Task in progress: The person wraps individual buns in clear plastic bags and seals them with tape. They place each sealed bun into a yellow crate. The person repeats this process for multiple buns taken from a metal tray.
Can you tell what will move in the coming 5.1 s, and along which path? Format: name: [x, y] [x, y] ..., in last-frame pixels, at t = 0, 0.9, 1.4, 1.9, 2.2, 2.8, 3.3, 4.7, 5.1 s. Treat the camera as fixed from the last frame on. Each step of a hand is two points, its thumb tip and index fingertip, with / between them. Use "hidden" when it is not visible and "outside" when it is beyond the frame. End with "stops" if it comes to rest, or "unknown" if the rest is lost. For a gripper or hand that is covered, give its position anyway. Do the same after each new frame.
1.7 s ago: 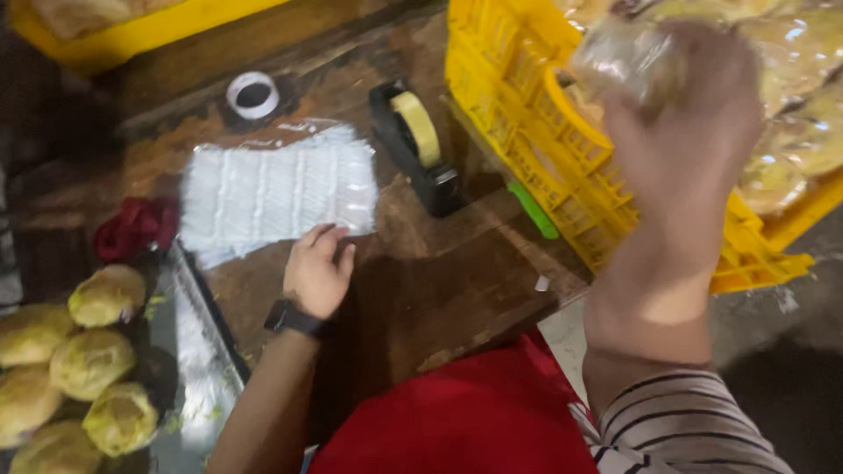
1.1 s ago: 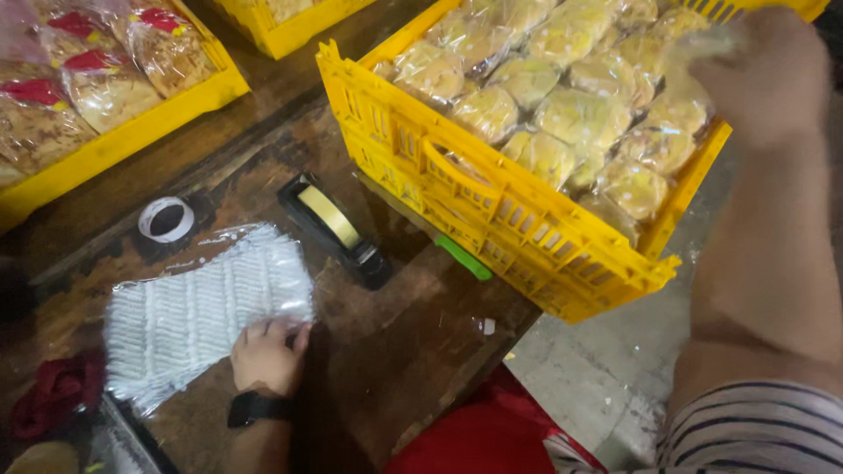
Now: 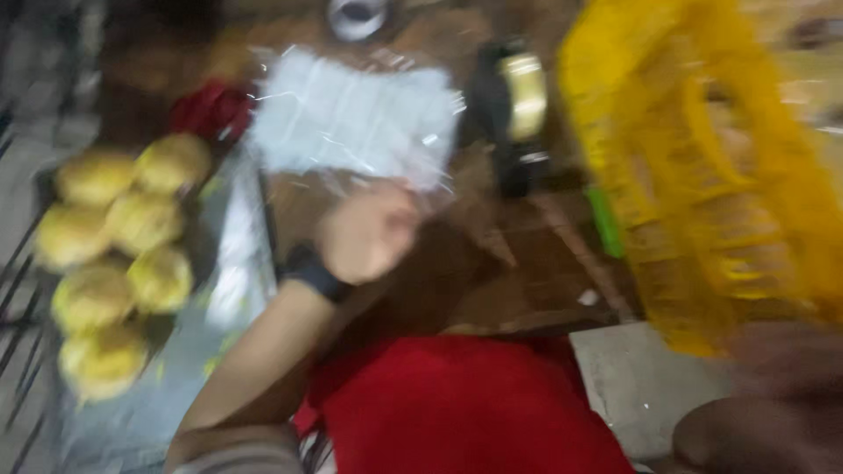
cheese-topped bun: [159, 279] [168, 263] [209, 242] [351, 274] [362, 270] [354, 275] [340, 270] [376, 263] [379, 265]
clear printed plastic bag: [389, 178] [374, 248] [371, 256] [367, 239] [376, 238] [367, 244] [363, 257] [405, 250] [406, 254]
left hand: [398, 233]/[402, 221] [175, 282]/[185, 281] [234, 259]/[216, 254] [355, 300]/[362, 276] [344, 266]/[353, 264] [389, 300]/[384, 263] [383, 296]/[387, 265] [390, 303]/[396, 284] [393, 304]/[395, 288]
right hand: [732, 344]/[752, 289] [440, 318]/[431, 309] [435, 332]/[430, 326] [397, 245]/[405, 239] [388, 234]/[399, 236] [374, 208]/[368, 181] [388, 270]/[385, 265] [473, 238]/[472, 242] [423, 275]/[455, 269]

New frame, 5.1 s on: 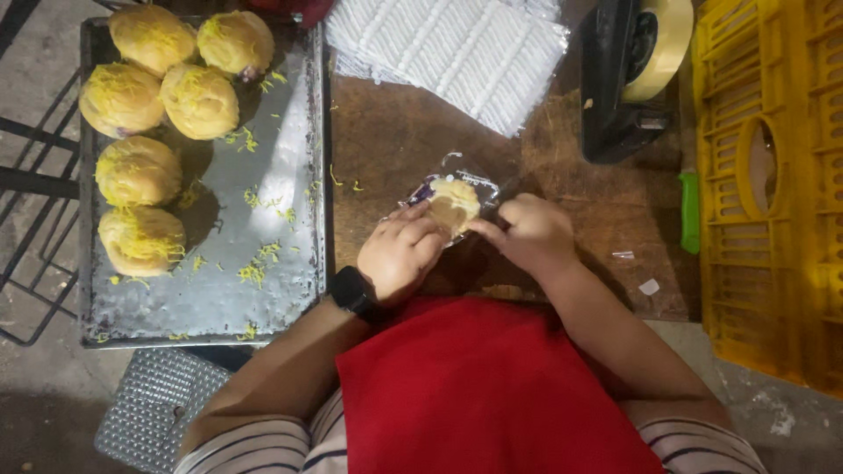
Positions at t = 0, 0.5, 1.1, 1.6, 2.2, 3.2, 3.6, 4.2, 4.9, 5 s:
cheese-topped bun: [452, 205] [447, 202] [477, 201] [480, 205] [479, 196] [479, 205] [475, 211] [481, 219] [500, 214] [496, 217]
clear printed plastic bag: [457, 200] [449, 202] [476, 194] [480, 205] [480, 196] [479, 201] [477, 208] [481, 218] [503, 213] [499, 216]
left hand: [434, 250]/[441, 234] [418, 204]/[399, 177] [458, 221]/[436, 177] [467, 240]/[481, 208] [468, 223]/[451, 185] [480, 231]/[471, 221] [474, 215]/[457, 189] [468, 214]/[483, 197] [472, 253]/[497, 229] [475, 252]/[496, 230]
right hand: [470, 226]/[503, 225] [484, 213]/[480, 201] [496, 220]/[511, 180] [493, 228]/[493, 197] [498, 226]/[511, 199] [499, 219]/[499, 212] [489, 216]/[482, 197] [497, 212]/[497, 204] [669, 79]/[655, 84] [684, 96]/[671, 94]

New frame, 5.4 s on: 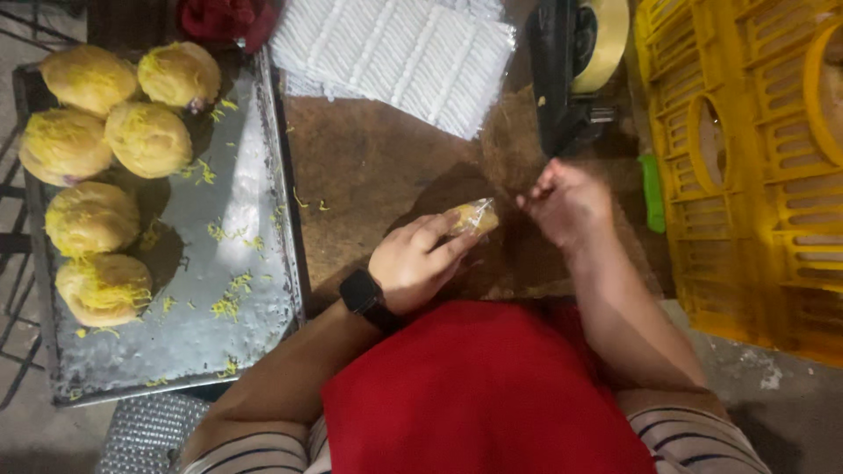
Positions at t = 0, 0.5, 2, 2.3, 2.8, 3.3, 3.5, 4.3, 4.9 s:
clear printed plastic bag: [474, 217] [474, 223] [461, 202] [456, 212] [460, 219] [464, 220] [468, 219] [482, 229] [479, 228]
left hand: [461, 257]/[473, 234] [461, 264]/[472, 240] [452, 241]/[427, 211] [441, 247]/[453, 215] [445, 226]/[444, 215] [465, 242]/[457, 220] [460, 229]/[458, 212] [466, 253]/[483, 234] [468, 250]/[473, 231]
right hand: [560, 161]/[554, 176] [479, 243]/[505, 256] [478, 240]/[495, 212] [475, 240]/[479, 215] [484, 226]/[479, 217] [482, 225]/[476, 216] [473, 223]/[478, 196] [641, 100]/[634, 99] [593, 158]/[599, 150]

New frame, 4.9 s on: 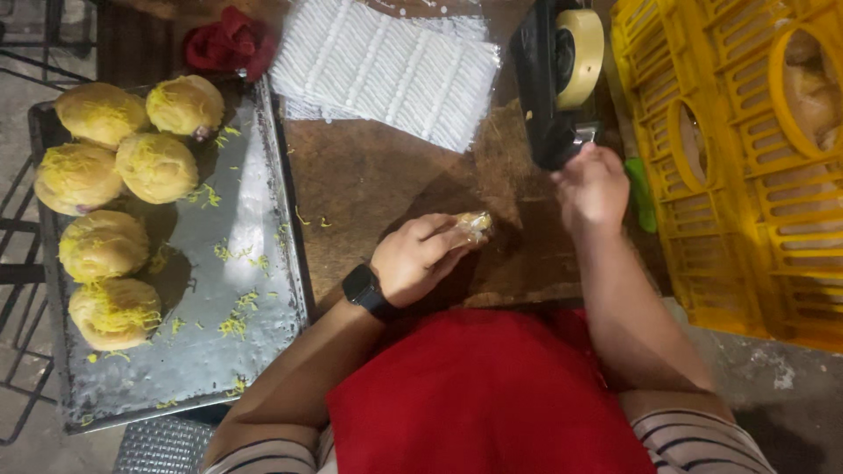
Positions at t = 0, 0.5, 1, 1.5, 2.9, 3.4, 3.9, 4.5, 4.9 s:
yellowish tape roll: [577, 58] [577, 58] [577, 58] [577, 58] [577, 58] [595, 62] stops
black tape spool hub: [562, 59] [562, 59] [562, 59] [562, 59] hidden [588, 62] stops
left hand: [463, 252]/[466, 233] [464, 260]/[470, 243] [461, 263]/[473, 238] [467, 257]/[465, 231] [448, 201]/[449, 178] [450, 196]/[449, 177] [453, 194]/[451, 173] [448, 198]/[447, 176] [446, 198]/[446, 176]
right hand: [579, 160]/[583, 152] [477, 234]/[484, 249] [485, 255]/[489, 268] [481, 253]/[496, 242] outside [613, 78]/[625, 70] [694, 100]/[708, 71] [593, 47]/[617, 55] [598, 56]/[623, 60]

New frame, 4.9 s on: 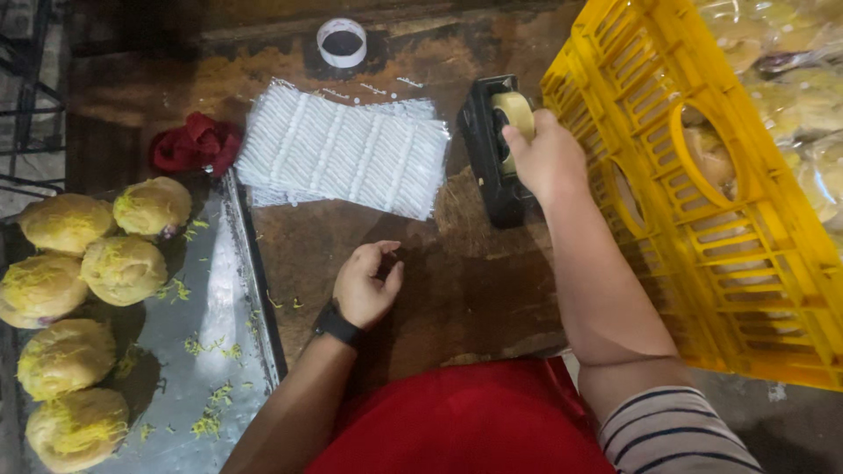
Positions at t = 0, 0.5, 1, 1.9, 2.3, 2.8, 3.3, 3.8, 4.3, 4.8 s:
yellowish tape roll: [512, 129] [511, 131] [506, 134] [483, 130] [421, 275] [411, 290] [416, 297] [418, 294] [429, 302] [434, 294]
black tape spool hub: [501, 134] [500, 132] [496, 137] [481, 142] [420, 278] [408, 294] [410, 298] [416, 299] [428, 307] [428, 300]
left hand: [399, 265]/[395, 245] [399, 267]/[395, 247] [456, 258]/[453, 226] [426, 174]/[421, 151] [383, 253]/[399, 249] [372, 268]/[384, 269] [375, 272]/[412, 266] [382, 277]/[390, 276] [396, 285]/[406, 282] [424, 313]/[403, 276]
right hand: [509, 128]/[533, 128] [523, 150]/[526, 123] [525, 144]/[530, 119] [568, 126]/[576, 70] [483, 282]/[462, 255] [472, 313]/[451, 288] [462, 299]/[456, 280] [457, 299]/[443, 265] [449, 306]/[433, 280] [451, 294]/[432, 275]

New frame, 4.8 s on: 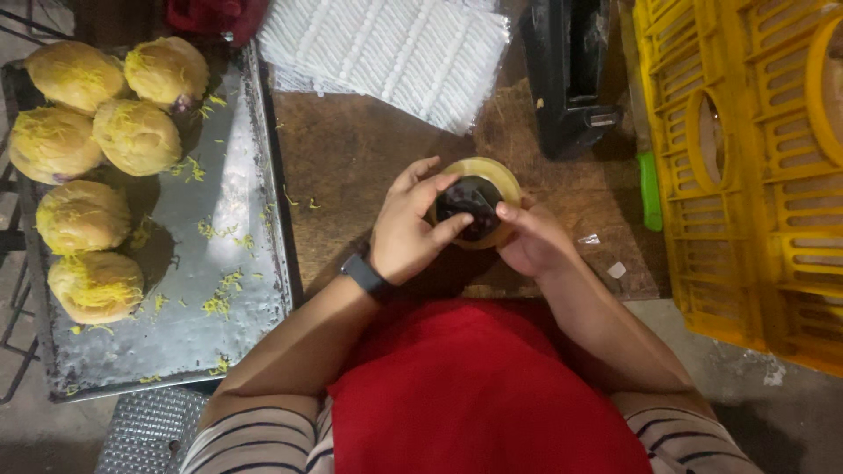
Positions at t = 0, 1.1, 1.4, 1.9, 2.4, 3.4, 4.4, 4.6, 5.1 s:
yellowish tape roll: [477, 203] [468, 199] [467, 201] [467, 200] [468, 198] [462, 200] [459, 200] [452, 199] [452, 199]
left hand: [464, 221]/[450, 174] [470, 242]/[446, 176] [469, 233]/[451, 180] [463, 236]/[450, 177] [469, 236]/[452, 168] [456, 213]/[449, 179] [451, 205]/[444, 175] [449, 201]/[442, 170] [442, 211]/[438, 186]
right hand: [501, 204]/[478, 182] [480, 215]/[485, 184] [495, 192]/[483, 183] [488, 202]/[482, 180] [476, 216]/[480, 178] [461, 249]/[478, 170] [437, 237]/[454, 175] [435, 219]/[454, 154] [436, 237]/[451, 153]

